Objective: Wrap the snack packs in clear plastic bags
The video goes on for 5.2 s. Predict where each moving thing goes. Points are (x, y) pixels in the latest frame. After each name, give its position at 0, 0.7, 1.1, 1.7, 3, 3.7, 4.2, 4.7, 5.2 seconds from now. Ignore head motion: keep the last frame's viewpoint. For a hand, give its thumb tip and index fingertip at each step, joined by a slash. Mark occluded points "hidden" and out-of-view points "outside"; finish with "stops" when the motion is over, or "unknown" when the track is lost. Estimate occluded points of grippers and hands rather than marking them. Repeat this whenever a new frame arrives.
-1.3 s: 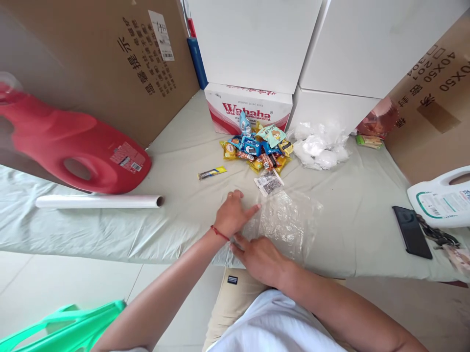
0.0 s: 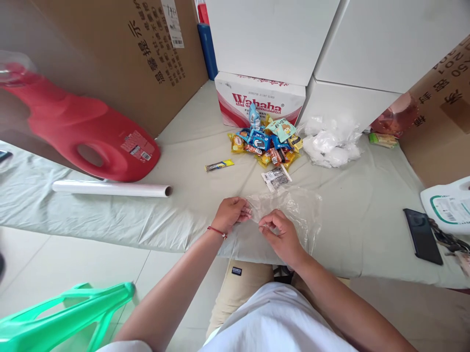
clear plastic sheet: (286, 217) (275, 217) (274, 219) (270, 217) (274, 221) stops
white and dark snack pack: (276, 178) (276, 178) (276, 178) (276, 178) (276, 178) (276, 178) (290, 180) (290, 211) (272, 205)
left hand: (248, 202)/(249, 206) (235, 193)/(236, 197) (235, 198)/(230, 199) (232, 203)/(226, 198) (254, 197)/(256, 192) (255, 202)/(248, 186) (255, 202)/(247, 187) (252, 201)/(249, 187) (251, 199)/(248, 185)
right hand: (261, 227)/(258, 227) (238, 278)/(226, 263) (254, 236)/(251, 239) (251, 240)/(230, 227) (248, 255)/(240, 244) (303, 187)/(300, 188) (291, 170)/(296, 173) (300, 203)/(303, 208) (306, 191)/(309, 189)

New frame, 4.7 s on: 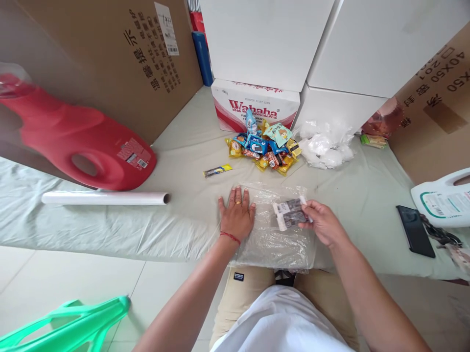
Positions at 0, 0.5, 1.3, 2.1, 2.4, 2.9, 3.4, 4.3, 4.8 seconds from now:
white and dark snack pack: (291, 213) (274, 208) (274, 208) (274, 208) (274, 208) (274, 208) (274, 208) (273, 205) (262, 207)
blue snack pack: (278, 148) (278, 148) (278, 148) (281, 187) (280, 206) (277, 204) (277, 204) (277, 200) (266, 202)
right hand: (300, 205)/(302, 210) (304, 193)/(307, 191) (292, 164)/(290, 163) (284, 189)/(279, 181) (285, 216)/(276, 202) (279, 210)/(273, 199) (299, 205)/(295, 197) (276, 210)/(274, 191) (264, 214)/(260, 194)

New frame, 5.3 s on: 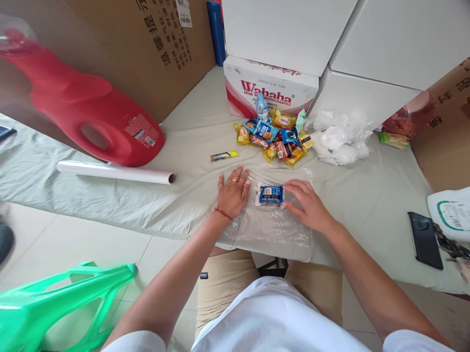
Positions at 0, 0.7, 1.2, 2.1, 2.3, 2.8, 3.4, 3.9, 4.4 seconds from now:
clear plastic sheet: (272, 213) (272, 211) (273, 198) (274, 189) (276, 188) (278, 192) (274, 194) (275, 196) (280, 200)
left hand: (248, 181)/(249, 170) (236, 245)/(239, 230) (229, 220)/(232, 222) (239, 181)/(249, 176) (271, 201)/(282, 193) (272, 200)/(281, 193) (244, 193)/(250, 188) (246, 182)/(246, 182) (270, 193)/(277, 189)
right hand: (284, 204)/(280, 189) (307, 242)/(303, 242) (313, 215)/(309, 215) (301, 173)/(296, 171) (279, 169)/(274, 165) (276, 170)/(275, 171) (274, 200)/(265, 200) (264, 211)/(260, 208) (275, 224)/(267, 221)

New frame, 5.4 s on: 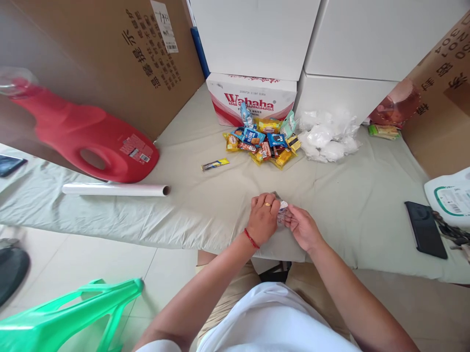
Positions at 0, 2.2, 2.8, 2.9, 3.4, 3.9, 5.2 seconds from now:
clear plastic sheet: (281, 212) hidden (364, 124) stops
clear plastic sheet: hidden hidden hidden hidden (320, 115) (321, 113) (282, 187)
left hand: (273, 211)/(279, 208) (295, 181)/(297, 182) (285, 184)/(283, 183) (284, 185)/(278, 184) (284, 189)/(281, 187) (285, 188)/(284, 187) (265, 186)/(263, 189)

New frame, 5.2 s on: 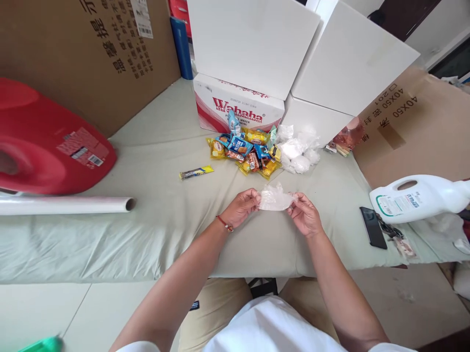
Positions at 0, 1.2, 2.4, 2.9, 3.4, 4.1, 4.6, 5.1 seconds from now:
clear plastic sheet: (275, 198) (270, 210) (270, 205) (274, 219) (270, 217) (266, 216) (261, 211) (264, 210)
left hand: (262, 198)/(256, 201) (265, 194)/(260, 196) (264, 194)/(260, 195) (260, 193)/(254, 196) (252, 192)/(255, 185) (256, 198)/(257, 185) (252, 190)/(253, 187) (252, 187)/(252, 185)
right hand: (293, 200)/(294, 198) (291, 212)/(285, 216) (284, 203)/(284, 205) (295, 207)/(295, 208) (299, 204)/(299, 204) (258, 192)/(260, 193) (264, 190)/(264, 189) (267, 185)/(271, 189)

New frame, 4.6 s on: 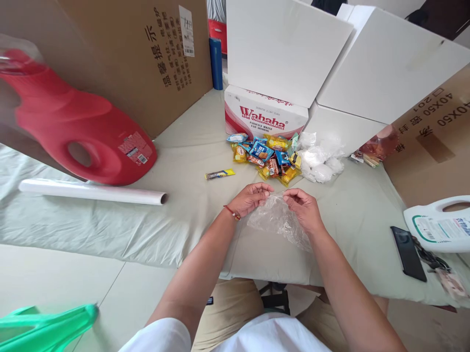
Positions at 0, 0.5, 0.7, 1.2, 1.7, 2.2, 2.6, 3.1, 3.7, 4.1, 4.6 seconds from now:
clear plastic sheet: (279, 217) (281, 216) (285, 209) (282, 212) (281, 224) (284, 210) (279, 199) (271, 195) (282, 221) (280, 230) (288, 232)
left hand: (271, 195)/(272, 192) (272, 191)/(272, 190) (266, 197)/(268, 197) (235, 192)/(232, 189) (259, 194)/(261, 223) (264, 207)/(263, 211) (256, 202)/(251, 205) (253, 200)/(248, 206) (254, 217)/(246, 216) (238, 214)/(237, 201) (270, 193)/(267, 189)
right hand: (283, 196)/(283, 195) (287, 191)/(290, 195) (297, 190)/(299, 194) (314, 192)/(317, 197) (305, 206)/(305, 212) (316, 210)/(316, 214) (316, 192)/(323, 193) (290, 211)/(283, 208) (317, 241)/(312, 243) (319, 242)/(312, 243) (328, 247)/(323, 248)

